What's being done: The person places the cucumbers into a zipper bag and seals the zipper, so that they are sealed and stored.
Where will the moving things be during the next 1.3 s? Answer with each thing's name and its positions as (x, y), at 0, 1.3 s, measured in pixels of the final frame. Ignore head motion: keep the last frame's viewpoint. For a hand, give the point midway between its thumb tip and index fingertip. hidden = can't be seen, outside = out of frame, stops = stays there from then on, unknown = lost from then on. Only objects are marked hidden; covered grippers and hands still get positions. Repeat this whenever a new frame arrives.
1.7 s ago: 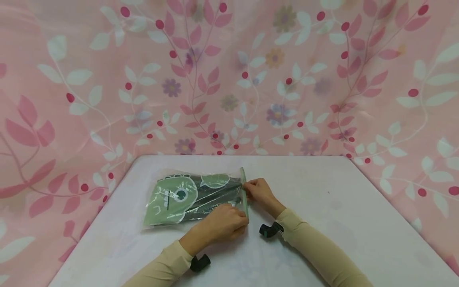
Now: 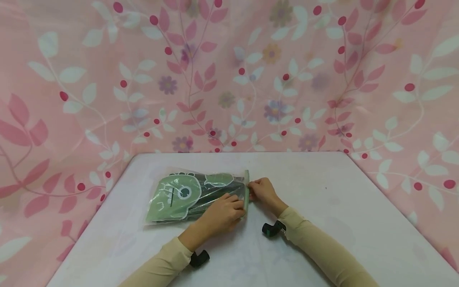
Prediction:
right hand: (246, 188) (247, 175)

